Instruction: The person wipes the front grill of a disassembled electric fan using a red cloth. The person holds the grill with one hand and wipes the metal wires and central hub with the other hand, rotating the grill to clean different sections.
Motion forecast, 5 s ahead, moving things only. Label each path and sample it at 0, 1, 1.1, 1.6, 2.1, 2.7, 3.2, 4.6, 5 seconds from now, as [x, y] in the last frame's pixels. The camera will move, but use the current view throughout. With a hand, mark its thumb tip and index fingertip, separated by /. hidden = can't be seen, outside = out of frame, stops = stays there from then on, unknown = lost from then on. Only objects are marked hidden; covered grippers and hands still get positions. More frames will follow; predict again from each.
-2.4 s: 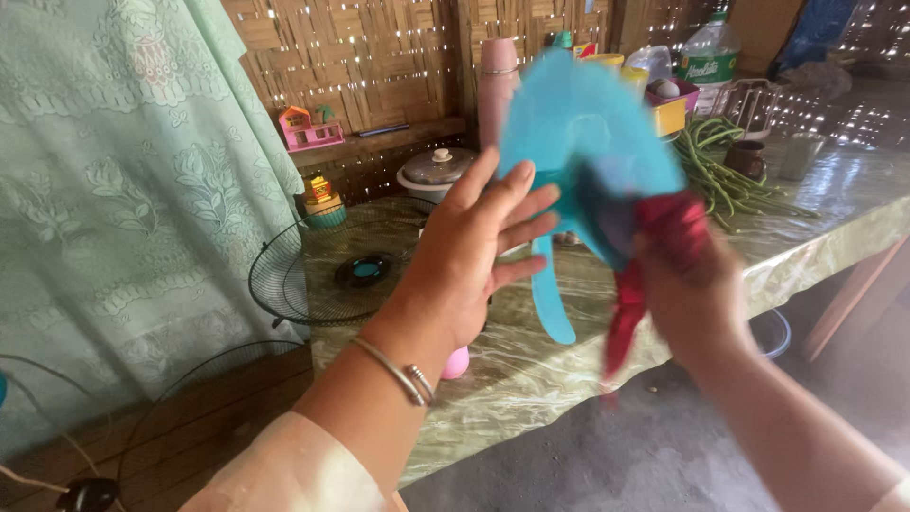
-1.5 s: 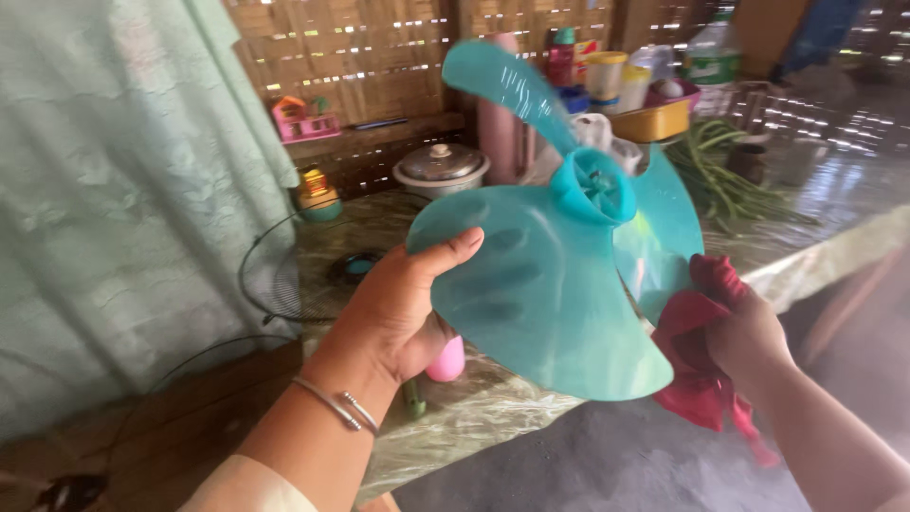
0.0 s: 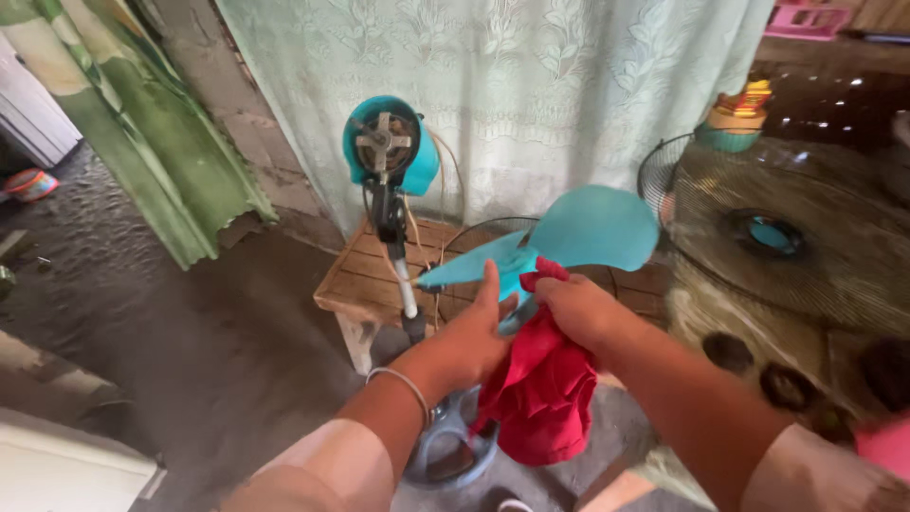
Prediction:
teal fan blade: [519, 270] [542, 268] [546, 277] [543, 295] stops
red cloth: [543, 381] [560, 325] [571, 322] [521, 231] [492, 247] [645, 310] outside outside outside
pink spray bottle: [889, 448] [889, 448] [889, 448] [889, 448] [889, 448] [889, 448] [889, 448] outside outside
left hand: [525, 343]/[483, 271] [474, 250]/[468, 247] [479, 250]/[471, 249] [480, 199]/[507, 242] [465, 228]/[487, 220] [649, 276]/[665, 271] [758, 249]/[715, 261] outside outside
right hand: [536, 289]/[518, 279] [580, 300]/[568, 285] [578, 293]/[573, 278] [529, 211]/[526, 189] [513, 254]/[539, 194] [642, 314]/[639, 279] outside outside outside

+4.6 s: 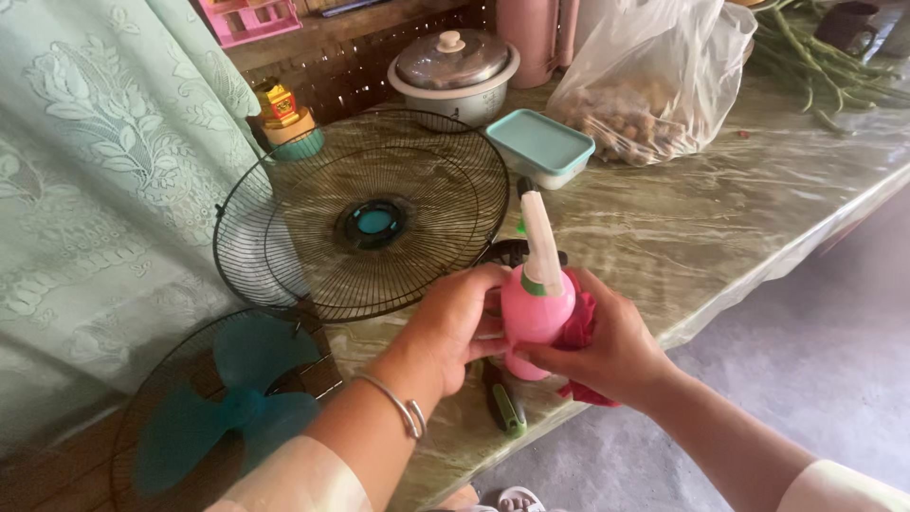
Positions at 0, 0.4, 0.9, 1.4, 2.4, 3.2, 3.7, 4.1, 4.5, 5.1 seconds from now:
red cloth: [580, 327] [655, 197] [560, 188] [556, 241] [478, 221] outside outside hidden outside hidden
black wire fan grill with teal hub: [373, 222] [373, 222] [373, 222] [359, 217] [264, 263] outside outside outside outside outside
pink spray bottle: [536, 313] [600, 179] [511, 155] [451, 204] stops
left hand: [505, 273]/[522, 288] [429, 282]/[440, 291] [321, 305]/[315, 322] [320, 303]/[338, 302] [56, 369]/[140, 358] unknown
right hand: [530, 356]/[547, 284] [595, 203]/[633, 151] [522, 178]/[559, 138] [526, 225]/[546, 208] [457, 212]/[483, 130] outside unknown

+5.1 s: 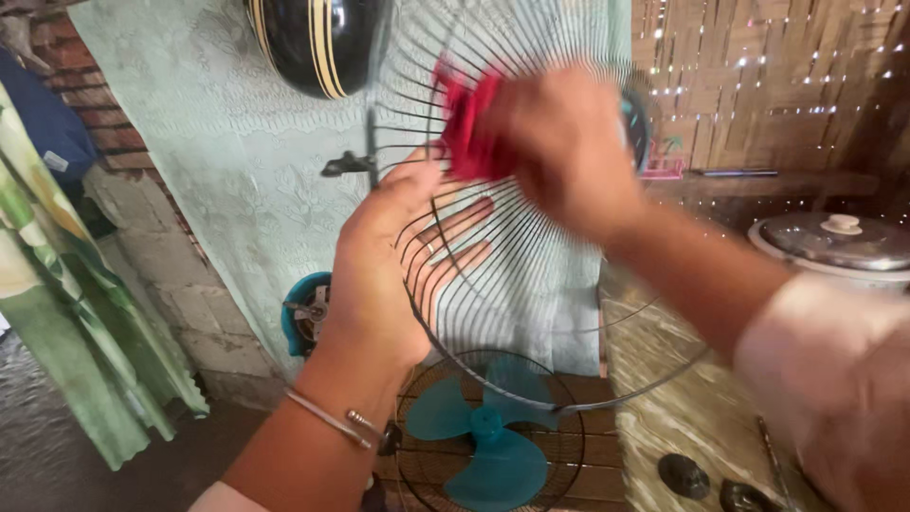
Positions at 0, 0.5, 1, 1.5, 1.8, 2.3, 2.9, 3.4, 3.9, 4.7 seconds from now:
red cloth: [476, 125] [469, 252] [514, 178] [430, 238] [496, 161] [482, 189] [476, 112] [530, 190] [551, 395] [709, 252]
black wire fan grill with teal hub: [614, 131] [519, 172] [539, 159] [563, 166] [578, 186] [560, 207] [543, 211] [566, 320] [591, 336] [817, 231]
left hand: [418, 173]/[443, 163] [365, 206]/[390, 196] [365, 190]/[414, 199] [380, 184]/[426, 185] [419, 223]/[442, 219] [423, 230]/[445, 228] [515, 276]/[507, 252] [351, 226]/[451, 241] [515, 306]/[546, 314] [566, 253]/[657, 266]
right hand: [513, 147]/[477, 122] [489, 299]/[472, 262] [528, 211]/[512, 181] [474, 273]/[426, 206] [514, 211]/[485, 161] [517, 248]/[473, 196] [501, 50]/[477, 68] [529, 198]/[522, 145] [542, 430]/[527, 382] [721, 303]/[720, 241]

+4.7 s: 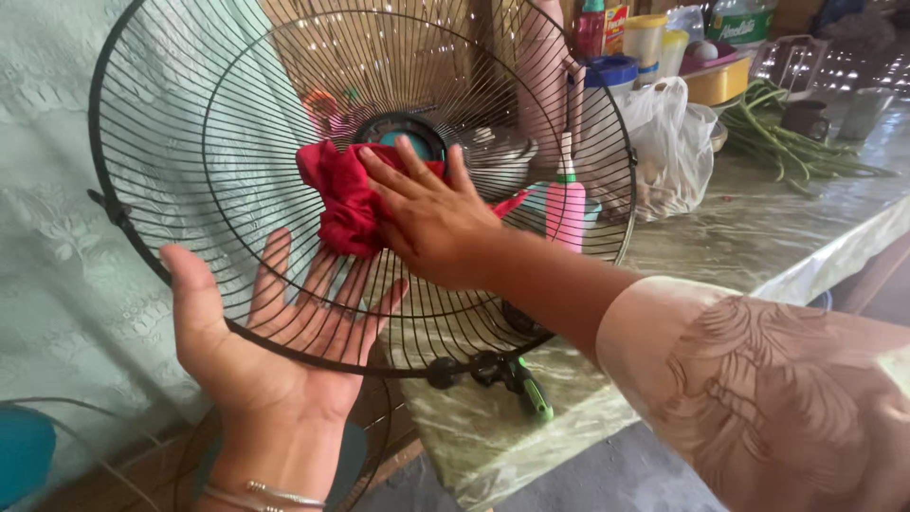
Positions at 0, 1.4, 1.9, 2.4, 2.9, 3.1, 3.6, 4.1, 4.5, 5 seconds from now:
red cloth: [353, 192] [289, 300] [372, 247] [359, 293] [364, 297] [364, 297] [362, 300] [344, 300] [331, 309] [340, 170]
black wire fan grill with teal hub: [402, 149] [391, 183] [396, 188] [389, 189] [398, 202] [400, 204] [395, 212] [390, 207] [391, 208] [367, 191]
left hand: [161, 261]/[300, 226] [161, 262]/[287, 248] [175, 252]/[290, 248] [172, 247]/[289, 247] [193, 244]/[295, 254] [199, 242]/[297, 254] [195, 244]/[296, 258] [194, 238]/[297, 261] [187, 242]/[286, 275] [166, 247]/[277, 255]
right hand: [380, 235]/[358, 178] [348, 333]/[299, 302] [421, 287]/[376, 231] [426, 317]/[374, 267] [431, 323]/[381, 277] [428, 325]/[378, 274] [426, 325]/[377, 280] [391, 322]/[362, 316] [355, 361]/[317, 321] [335, 189]/[317, 126]

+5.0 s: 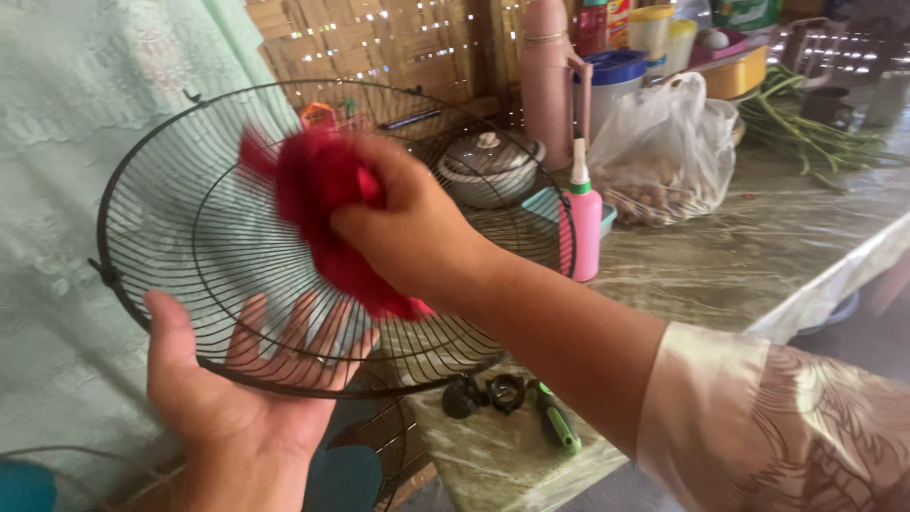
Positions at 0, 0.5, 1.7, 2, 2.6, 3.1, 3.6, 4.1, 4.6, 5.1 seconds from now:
red cloth: [330, 206] [155, 334] [266, 227] [38, 366] [84, 176] [66, 241] [153, 462] [247, 259] [88, 463] [183, 305]
black wire fan grill with teal hub: [363, 220] [330, 226] [236, 255] [220, 264] [221, 267] [219, 326] [269, 370] [300, 359] [252, 283] [250, 323]
left hand: [152, 301]/[273, 292] [55, 320]/[156, 259] outside/[136, 314] outside/[21, 293] outside/[159, 299] outside/[134, 300] [72, 347]/[195, 372] [109, 413]/[201, 392] outside outside/[83, 367]
right hand: [325, 228]/[303, 162] [200, 379]/[165, 320] [283, 247]/[251, 181] [99, 419]/outside [114, 225]/[83, 183] [34, 232]/outside [169, 458]/[102, 425] [236, 180]/[207, 164] outside/[38, 478] [258, 355]/[144, 281]

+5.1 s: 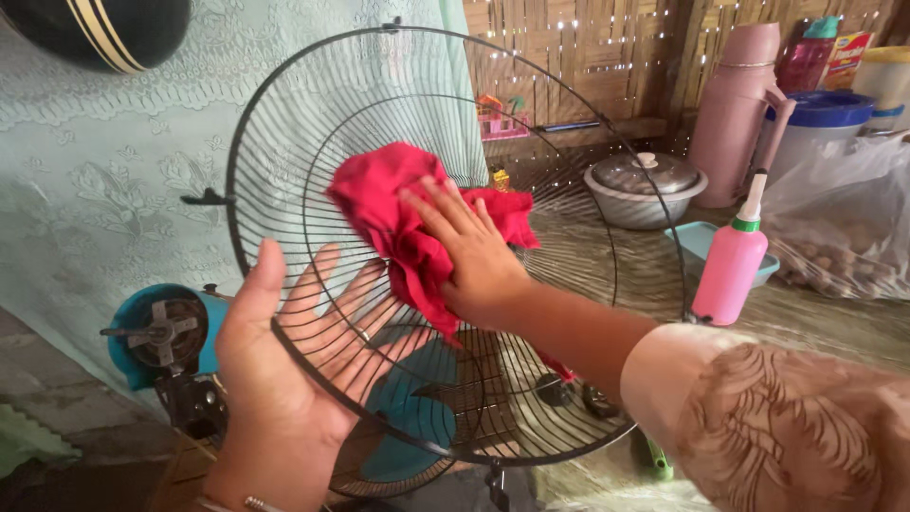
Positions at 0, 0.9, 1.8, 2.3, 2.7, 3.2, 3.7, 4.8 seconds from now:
red cloth: [405, 220] [377, 267] [373, 278] [375, 277] [375, 281] [330, 278] [371, 235] [325, 111]
black wire fan grill with teal hub: [462, 245] [472, 258] [465, 264] [470, 268] [470, 272] [461, 259] [458, 263] [428, 211]
left hand: [262, 252]/[347, 240] [250, 255]/[346, 258] [262, 266]/[368, 257] [261, 264]/[370, 267] [257, 261]/[370, 264] [241, 261]/[322, 260] [258, 262]/[354, 251] [304, 234]/[346, 230]
right hand: [438, 278]/[391, 193] [403, 308]/[344, 263] [382, 322]/[355, 267] [377, 323]/[357, 270] [385, 324]/[361, 272] [315, 352]/[280, 295] [348, 289]/[340, 232] [334, 128]/[323, 57]

